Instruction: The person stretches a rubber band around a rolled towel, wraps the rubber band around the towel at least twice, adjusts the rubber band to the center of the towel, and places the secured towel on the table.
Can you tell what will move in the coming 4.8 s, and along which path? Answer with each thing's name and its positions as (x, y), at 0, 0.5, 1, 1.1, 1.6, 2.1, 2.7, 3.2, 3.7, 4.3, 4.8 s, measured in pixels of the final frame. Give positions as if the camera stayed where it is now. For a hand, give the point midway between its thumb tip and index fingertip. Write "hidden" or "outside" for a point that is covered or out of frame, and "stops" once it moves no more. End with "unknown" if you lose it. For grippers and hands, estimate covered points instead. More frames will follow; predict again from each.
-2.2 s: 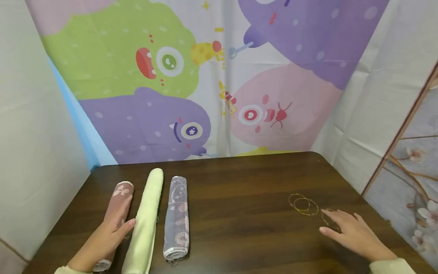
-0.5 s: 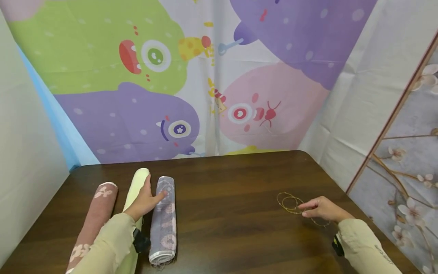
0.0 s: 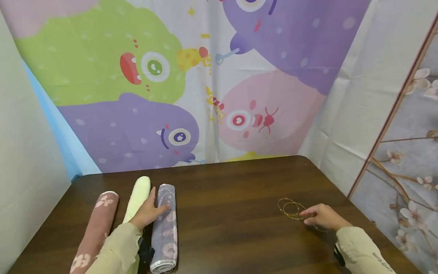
rolled purple patterned towel: (165, 227) (166, 226) (170, 227) (171, 227) (174, 228) (174, 225) (179, 220) (184, 220) (184, 219) (189, 221) (194, 220)
thin yellow rubber band: (294, 211) (294, 211) (294, 211) (294, 211) (294, 211) (294, 211) (294, 210) (294, 210) (293, 209) (290, 200) (278, 194)
left hand: (162, 193) (164, 196) (167, 199) (168, 199) (170, 200) (171, 196) (178, 191) (184, 191) (186, 190) (191, 191) (196, 191)
right hand: (296, 215) (295, 218) (296, 217) (296, 217) (297, 217) (298, 218) (294, 215) (294, 216) (292, 212) (288, 194) (275, 187)

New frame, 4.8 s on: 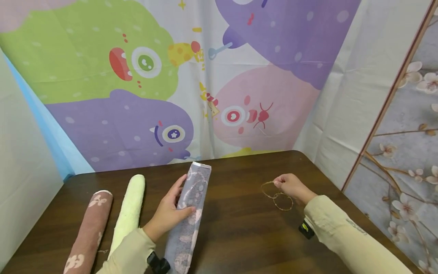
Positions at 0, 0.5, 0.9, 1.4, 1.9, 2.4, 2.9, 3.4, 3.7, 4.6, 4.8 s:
rolled purple patterned towel: (188, 218) (195, 219) (196, 222) (201, 223) (203, 225) (198, 221) (200, 219) stops
thin yellow rubber band: (272, 190) (260, 190) (247, 185) (234, 178) (224, 177) (217, 171) (212, 176) (209, 178) (208, 181) (205, 174) (206, 174)
left hand: (191, 188) (198, 192) (201, 196) (206, 198) (211, 200) (204, 192) (204, 190) (199, 188) (201, 190) (198, 183) (197, 183)
right hand: (270, 183) (259, 181) (247, 175) (234, 168) (224, 168) (223, 171) (219, 177) (218, 178) (216, 179) (216, 176) (220, 170)

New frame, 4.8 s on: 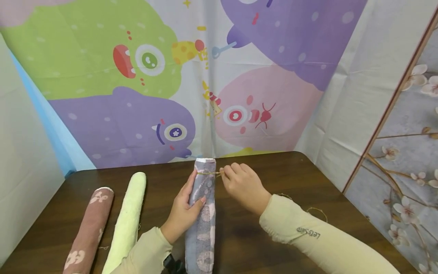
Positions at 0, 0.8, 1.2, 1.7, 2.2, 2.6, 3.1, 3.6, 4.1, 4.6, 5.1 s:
rolled purple patterned towel: (202, 216) (199, 217) (203, 216) (206, 217) (206, 218) (205, 218) (203, 219) (200, 222) (197, 228) (194, 227) (193, 233)
thin yellow rubber band: (208, 174) (207, 176) (210, 176) (215, 174) (215, 177) (215, 178) (214, 181) (215, 184) (221, 197) (219, 197) (222, 209)
left hand: (199, 182) (196, 180) (199, 183) (203, 183) (202, 184) (200, 185) (200, 186) (202, 188) (207, 199) (207, 200) (206, 213)
right hand: (222, 169) (221, 182) (223, 173) (231, 167) (233, 169) (233, 171) (223, 176) (216, 184) (221, 198) (218, 198) (220, 204)

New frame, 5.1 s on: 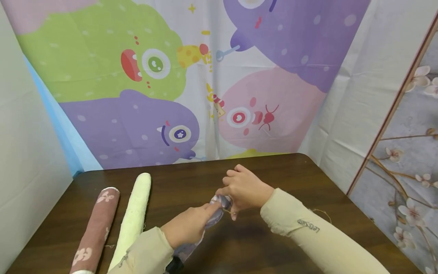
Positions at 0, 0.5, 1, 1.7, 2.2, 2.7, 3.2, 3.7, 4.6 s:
rolled purple patterned towel: (197, 232) (199, 233) (207, 224) (218, 225) (224, 223) (222, 218) (222, 222) (227, 230) (225, 238)
thin yellow rubber band: (225, 209) (221, 210) (221, 198) (222, 192) (225, 188) (214, 183) (206, 193) (204, 213) (200, 225)
left hand: (210, 213) (211, 222) (209, 205) (216, 202) (220, 200) (211, 192) (200, 199) (195, 201) (196, 225)
right hand: (224, 204) (222, 213) (222, 199) (219, 192) (228, 185) (221, 212) (223, 216) (229, 223) (223, 226)

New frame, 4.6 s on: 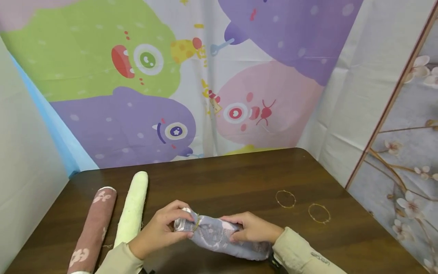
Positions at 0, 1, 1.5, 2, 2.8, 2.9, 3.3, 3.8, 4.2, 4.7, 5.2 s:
rolled purple patterned towel: (222, 235) (217, 238) (216, 237) (214, 236) (215, 237) (215, 237) (215, 236) (211, 231) (212, 227) (212, 227) (211, 220)
thin yellow rubber band: (197, 223) (196, 224) (197, 223) (195, 222) (195, 226) (194, 227) (195, 229) (198, 227) (201, 225) (205, 228) (207, 221)
left hand: (192, 223) (197, 218) (195, 219) (194, 216) (195, 217) (194, 216) (192, 213) (189, 206) (186, 200) (188, 199) (191, 197)
right hand: (221, 223) (197, 219) (198, 217) (198, 213) (200, 221) (200, 222) (202, 224) (204, 224) (208, 227) (208, 222) (205, 213)

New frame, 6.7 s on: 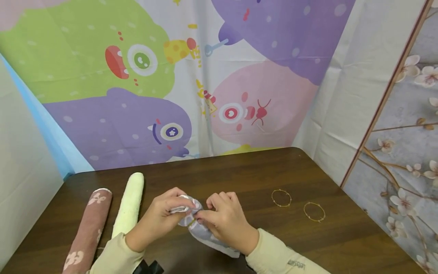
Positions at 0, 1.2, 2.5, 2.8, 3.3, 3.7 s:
rolled purple patterned towel: (203, 229) (201, 225) (206, 239) (207, 240) (202, 235) (202, 234)
thin yellow rubber band: (192, 223) (203, 227) (194, 234) (195, 233) (200, 233) (202, 233)
left hand: (192, 206) (170, 198) (187, 208) (189, 208) (179, 201) (174, 200)
right hand: (195, 215) (204, 232) (198, 223) (199, 220) (204, 225) (203, 229)

